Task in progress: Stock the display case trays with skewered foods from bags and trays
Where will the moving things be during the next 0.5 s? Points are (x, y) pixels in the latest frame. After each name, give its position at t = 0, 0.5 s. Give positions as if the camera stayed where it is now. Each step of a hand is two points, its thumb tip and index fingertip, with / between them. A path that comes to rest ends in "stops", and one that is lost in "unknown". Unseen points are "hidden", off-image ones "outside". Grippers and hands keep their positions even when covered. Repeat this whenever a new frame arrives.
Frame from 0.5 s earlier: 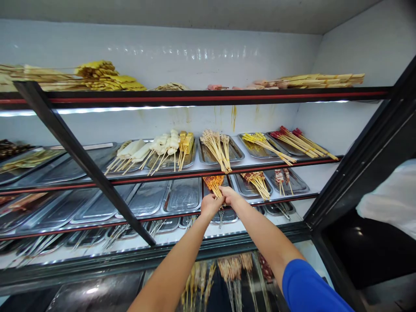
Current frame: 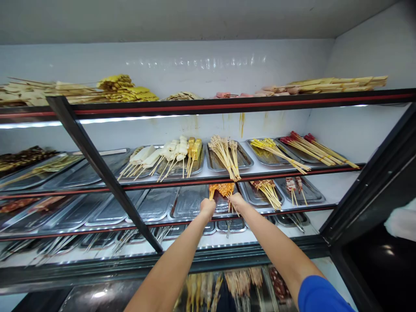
small bunch of orange marinated meat skewers: (213, 190) (187, 193)
left hand: (214, 201)/(215, 204) (189, 209)/(186, 212)

